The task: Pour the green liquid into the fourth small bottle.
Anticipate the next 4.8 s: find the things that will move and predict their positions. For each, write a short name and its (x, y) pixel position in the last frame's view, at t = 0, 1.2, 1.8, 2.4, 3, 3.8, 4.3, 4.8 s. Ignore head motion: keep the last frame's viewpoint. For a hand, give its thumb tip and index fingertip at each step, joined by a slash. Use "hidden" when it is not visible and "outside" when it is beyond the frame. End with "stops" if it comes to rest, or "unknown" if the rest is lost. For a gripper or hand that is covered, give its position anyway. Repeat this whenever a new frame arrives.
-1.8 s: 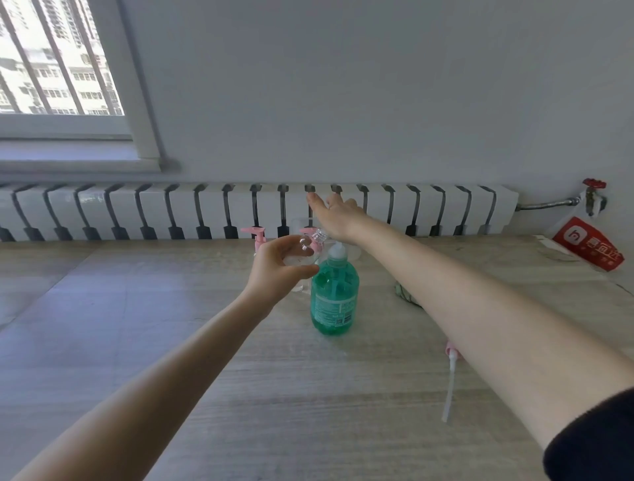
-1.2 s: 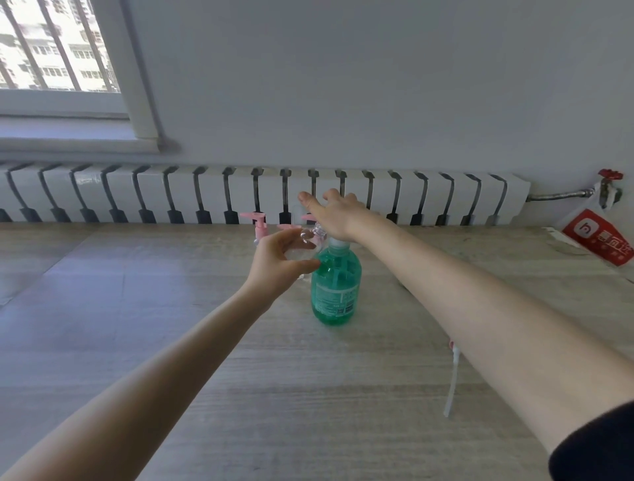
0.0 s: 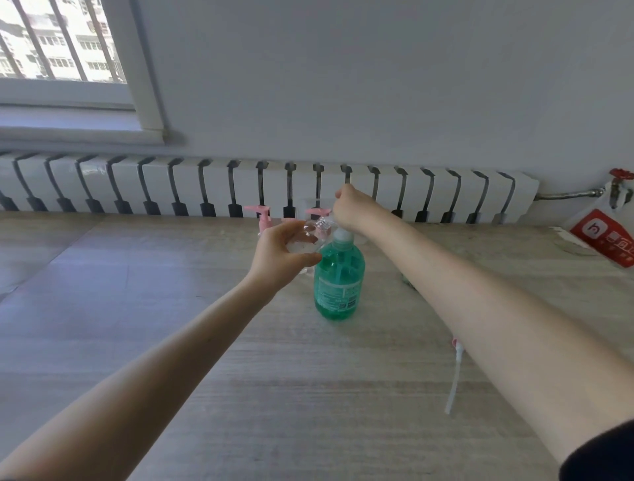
right hand: (341, 210)/(342, 192) (338, 206)/(339, 202) (336, 210)/(335, 220) (343, 202)/(337, 203) (338, 207)/(335, 201) (342, 200)/(339, 195) (338, 208)/(334, 199) (348, 196)/(344, 184)

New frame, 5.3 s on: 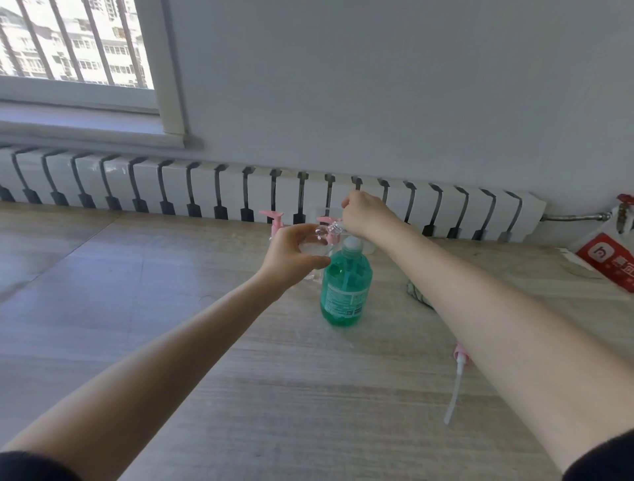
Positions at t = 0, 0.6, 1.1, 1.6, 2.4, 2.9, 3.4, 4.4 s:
right hand: (351, 218)/(346, 210) (350, 215)/(343, 217) (356, 207)/(353, 194) (348, 221)/(345, 222) (356, 211)/(350, 221) (347, 223)/(346, 220) (349, 217)/(343, 228) (349, 215)/(344, 219)

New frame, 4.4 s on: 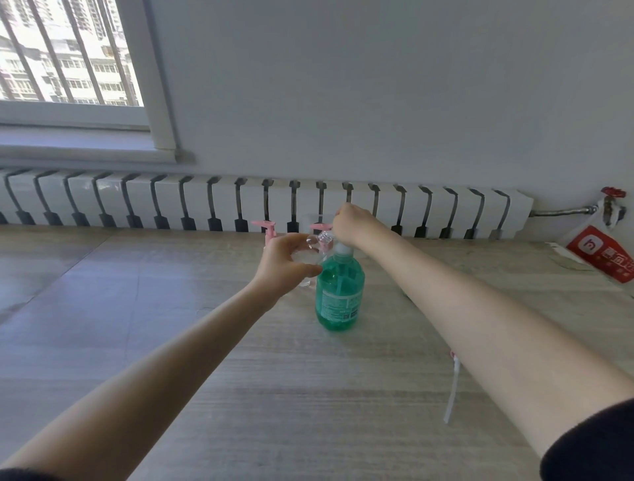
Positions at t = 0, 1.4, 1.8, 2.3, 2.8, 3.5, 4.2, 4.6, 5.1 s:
right hand: (340, 221)/(336, 225) (340, 228)/(331, 226) (339, 222)/(333, 226) (345, 221)/(343, 222) (340, 225)/(334, 223) (341, 221)/(344, 217) (339, 221)/(339, 205) (338, 221)/(338, 209) (346, 217)/(343, 217)

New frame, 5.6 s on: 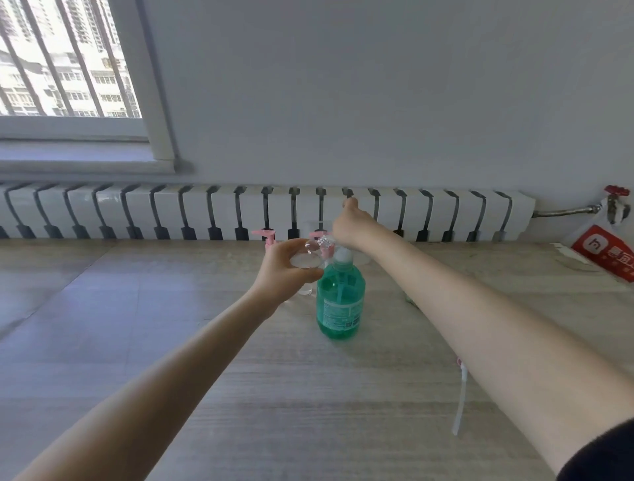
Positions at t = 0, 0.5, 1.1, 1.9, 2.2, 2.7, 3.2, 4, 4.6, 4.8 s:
right hand: (343, 229)/(351, 199) (343, 231)/(345, 208) (337, 222)/(345, 198) (337, 235)/(344, 205) (341, 225)/(352, 197) (346, 228)/(350, 200) (342, 232)/(344, 210) (341, 224)/(345, 198) (339, 232)/(339, 208) (339, 233)/(342, 208)

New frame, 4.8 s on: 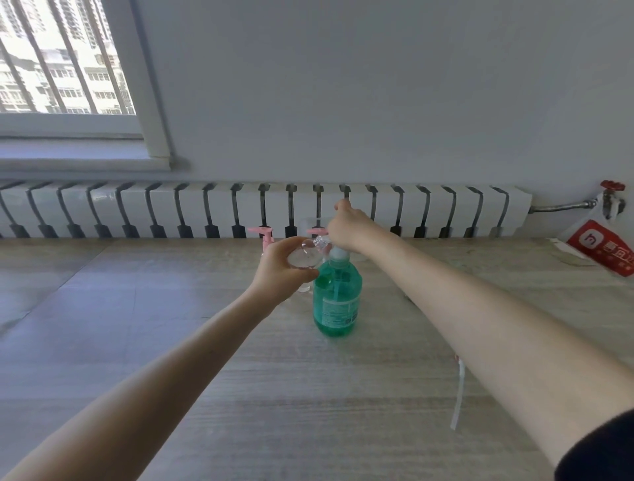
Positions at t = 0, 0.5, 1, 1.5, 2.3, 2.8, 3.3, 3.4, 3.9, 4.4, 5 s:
right hand: (337, 229)/(339, 204) (336, 225)/(343, 195) (331, 225)/(333, 201) (335, 229)/(344, 195) (334, 229)/(330, 226) (339, 214)/(340, 227) (342, 217)/(326, 249) (342, 220)/(324, 247) (333, 232)/(329, 241) (341, 217)/(325, 245) (329, 225)/(335, 238)

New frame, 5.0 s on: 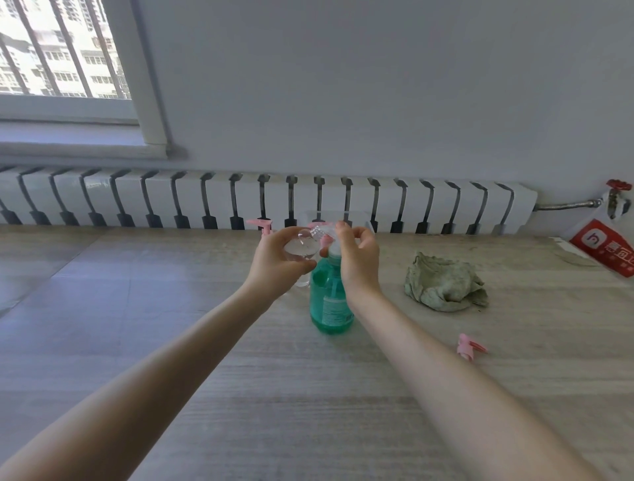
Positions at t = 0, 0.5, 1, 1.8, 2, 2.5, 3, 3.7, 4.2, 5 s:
right hand: (331, 219)/(336, 233) (331, 219)/(331, 236) (328, 212)/(321, 237) (325, 217)/(325, 238) (340, 189)/(337, 211) (334, 222)/(348, 215) (322, 225)/(339, 199) (337, 218)/(348, 192) (326, 222)/(342, 197) (331, 207)/(353, 185)

